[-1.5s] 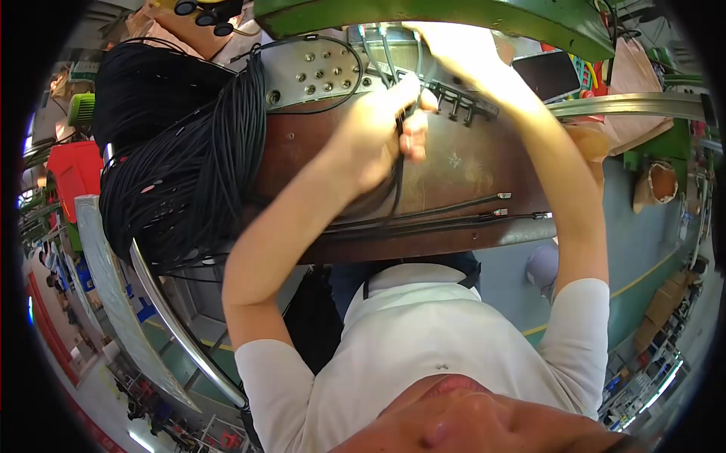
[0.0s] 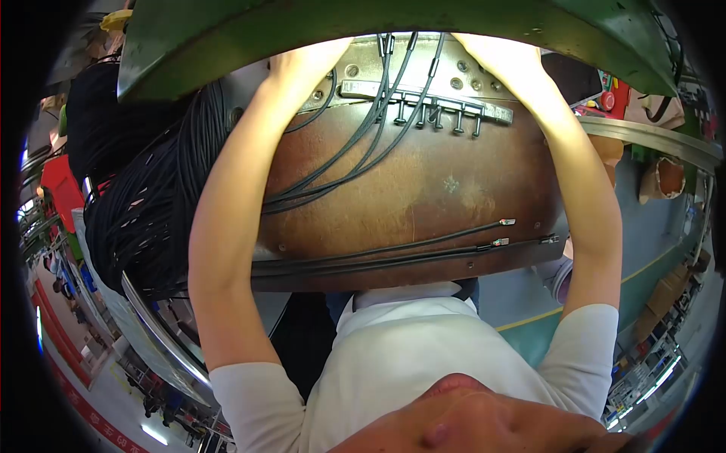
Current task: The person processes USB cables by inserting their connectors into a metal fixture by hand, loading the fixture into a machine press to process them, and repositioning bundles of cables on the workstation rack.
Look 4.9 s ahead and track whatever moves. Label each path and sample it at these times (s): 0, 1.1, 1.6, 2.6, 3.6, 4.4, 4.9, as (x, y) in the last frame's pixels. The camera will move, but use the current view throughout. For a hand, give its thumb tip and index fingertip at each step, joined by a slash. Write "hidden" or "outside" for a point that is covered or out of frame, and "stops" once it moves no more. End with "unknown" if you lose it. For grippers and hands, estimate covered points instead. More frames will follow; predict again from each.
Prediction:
slotted metal fixture bar: (427, 101) (427, 101) (427, 101) (427, 101) (455, 187) (452, 195) (454, 184)
small bunch of black USB cables: (391, 255) (391, 255) (391, 255) (469, 289) (403, 289) (403, 277) (429, 255)
left hand: (352, 16)/outside (299, 261)/(295, 250) (317, 273)/(310, 257) (503, 283)/(499, 297) (412, 263)/(431, 270) (409, 244)/(437, 248) (420, 262)/(427, 273)
right hand: (456, 24)/(456, 34) (505, 240)/(511, 227) (518, 251)/(526, 241) (621, 231)/(628, 227) (449, 196)/(448, 186) (443, 201)/(428, 200) (454, 196)/(457, 187)

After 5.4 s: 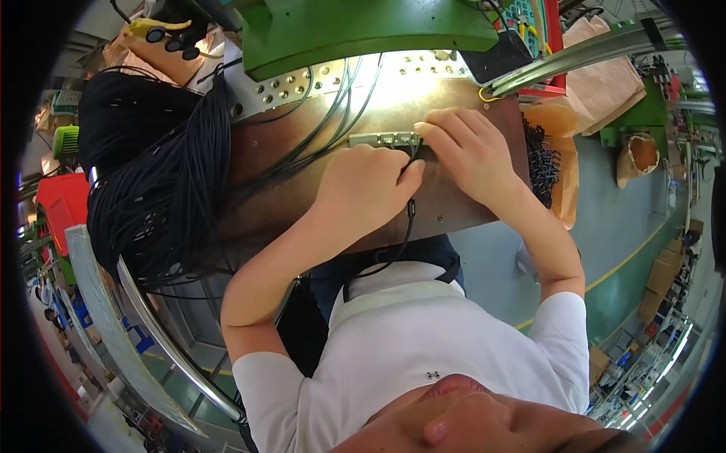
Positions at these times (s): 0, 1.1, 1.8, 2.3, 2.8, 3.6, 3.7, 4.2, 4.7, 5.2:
slotted metal fixture bar: (413, 139) (415, 137) (401, 131) (411, 113) (401, 78) (375, 146) (375, 146) (375, 146) (375, 146) (369, 152)
slotted metal fixture bar: hidden hidden hidden hidden hidden hidden hidden (322, 52) (346, 77) (353, 90)
small bunch of black USB cables: (323, 136) (323, 136) (323, 136) (323, 136) (323, 136) (311, 86) (307, 90) (299, 107) (158, 106) hidden
small bunch of black USB cables: (391, 187) (384, 190) (341, 208) (344, 183) (281, 112) (303, 147) (303, 147) (303, 147) (303, 147) (289, 201)
large bundle of black cables: (153, 170) (153, 170) (153, 170) (149, 202) (120, 154) (129, 135) stops
left hand: (410, 170)/(394, 188) (414, 166)/(390, 183) (170, 297)/(147, 308) (149, 244)/(165, 237) (136, 174)/(142, 181) (336, 31)/(346, 56) (339, 33)/(344, 57) (317, 91)/(319, 121) (132, 123)/(122, 131) (284, 209)/(280, 202)
right hand: (439, 138)/(438, 126) (444, 238)/(438, 221) (431, 139)/(422, 117) (434, 122)/(432, 104) (399, 95)/(401, 74) outside (415, 21)/(407, 14) (318, 66)/(337, 73) (365, 81)/(371, 57) (374, 153)/(369, 138)

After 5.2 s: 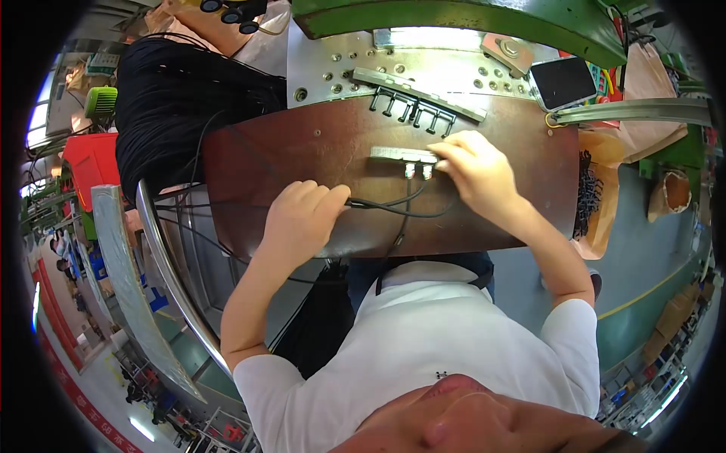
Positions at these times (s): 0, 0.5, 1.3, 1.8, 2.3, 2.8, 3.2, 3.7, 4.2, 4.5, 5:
slotted metal fixture bar: (429, 157) (468, 73) (402, 150) (463, 165) hidden hidden hidden hidden hidden hidden hidden
small bunch of black USB cables: (352, 204) (406, 95) (346, 224) (422, 228) (385, 98) (363, 97) (369, 91) (359, 94) (357, 94) (244, 133) (244, 133)
left hand: (341, 208)/(339, 201) (353, 90)/(361, 73) (318, 224)/(320, 210) (432, 217)/(429, 207) (424, 20)/(446, 24) (377, 40)/(384, 25) (404, 30)/(404, 10) (395, 23)/(391, 1) (372, 26)/(368, 4) (334, 273)/(361, 237) (329, 241)/(327, 234)
right hand: (439, 165)/(437, 149) (477, 83)/(468, 74) (415, 162)/(407, 136) (471, 180)/(467, 157) (463, 53)/(454, 39) (466, 51)/(465, 37) (457, 48)/(455, 30) (465, 47)/(462, 32) (468, 57)/(467, 42) (605, 178)/(608, 159) (523, 235)/(526, 227)

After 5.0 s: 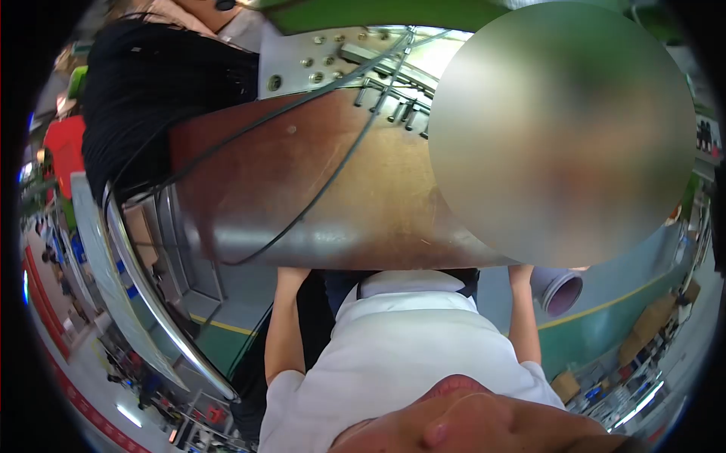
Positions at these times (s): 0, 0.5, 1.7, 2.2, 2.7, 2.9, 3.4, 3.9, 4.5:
large bundle of black cables: (142, 91) (142, 91) (142, 91) (102, 125) (107, 96) (95, 129) (92, 144) stops
large bundle of black cables with metal plugs: hidden hidden hidden hidden hidden hidden (253, 425) (227, 405) (196, 387)
left hand: (307, 241)/(305, 232) (312, 259)/(304, 247) (163, 284)/(174, 274) (128, 249)/(130, 236) (147, 296)/(151, 315) (147, 296)/(151, 312) (231, 425)/(232, 436) (204, 396)/(205, 413) (216, 380)/(206, 388)
right hand: (510, 242)/(514, 234) (534, 254)/(541, 247) (434, 204)/(442, 150) (120, 198)/(93, 205) (102, 147)/(87, 159) (93, 170)/(77, 183) (136, 258)/(122, 269) (137, 255)/(122, 261) (190, 375)/(175, 389)

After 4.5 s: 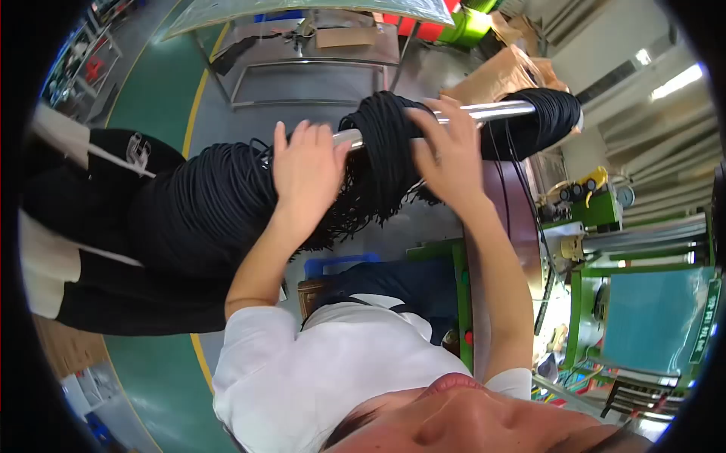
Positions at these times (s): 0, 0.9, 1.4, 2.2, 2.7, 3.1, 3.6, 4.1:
large bundle of black cables with metal plugs: (386, 136) (460, 108) (467, 112) (474, 122) (474, 123) (472, 122) (466, 141) (435, 137)
left hand: (342, 150)/(325, 125) (384, 225)/(394, 206) (314, 193)/(308, 190) (337, 217)/(342, 225) (395, 221)/(398, 225) (396, 155)/(379, 125) (448, 143)/(458, 129) (438, 137)/(444, 130)
right hand: (418, 146)/(412, 111) (460, 124)/(500, 103) (459, 133)/(494, 109) (468, 122)/(488, 113) (460, 131)/(495, 111) (456, 138)/(496, 114) (450, 145)/(497, 132) (431, 153)/(480, 145)

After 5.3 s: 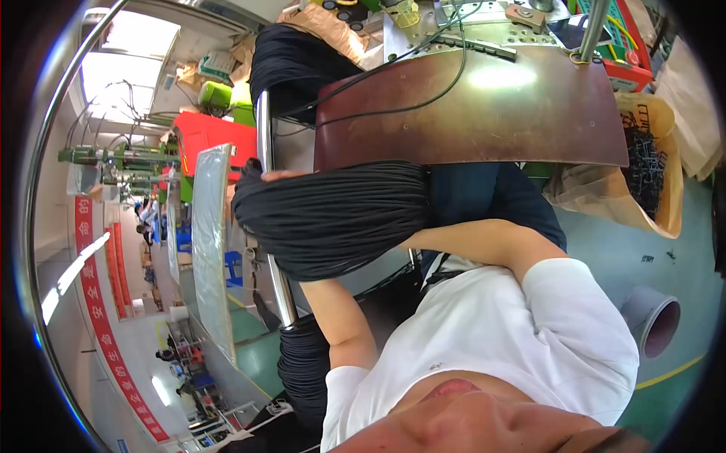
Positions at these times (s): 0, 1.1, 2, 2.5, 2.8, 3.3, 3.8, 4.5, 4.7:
slotted metal fixture bar: (473, 46) (473, 46) (473, 46) (473, 46) (473, 46) (473, 46) (472, 39) (478, 31) (478, 31)
large bundle of black cables with metal plugs: (335, 215) (482, 224) (471, 122) (457, 126) (455, 135) (448, 115) (460, 119) (440, 119) (440, 119)
small bunch of black USB cables: hidden hidden hidden hidden hidden hidden hidden (523, 95) (508, 87)
left hand: (268, 185)/(266, 174) (349, 194)/(349, 188) (340, 92)/(341, 80) (345, 97)/(348, 82) (364, 133)/(370, 123) (442, 134)/(459, 129) (476, 63)/(473, 64) (525, 99)/(531, 107) (510, 85)/(527, 100)
right hand: (368, 232)/(360, 217) (558, 167)/(550, 149) (603, 109)/(600, 118) (468, 76)/(472, 65) (505, 57)/(515, 53) (527, 61)/(528, 50) (487, 33)/(484, 28) (526, 81)/(523, 71) (508, 67)/(498, 56)

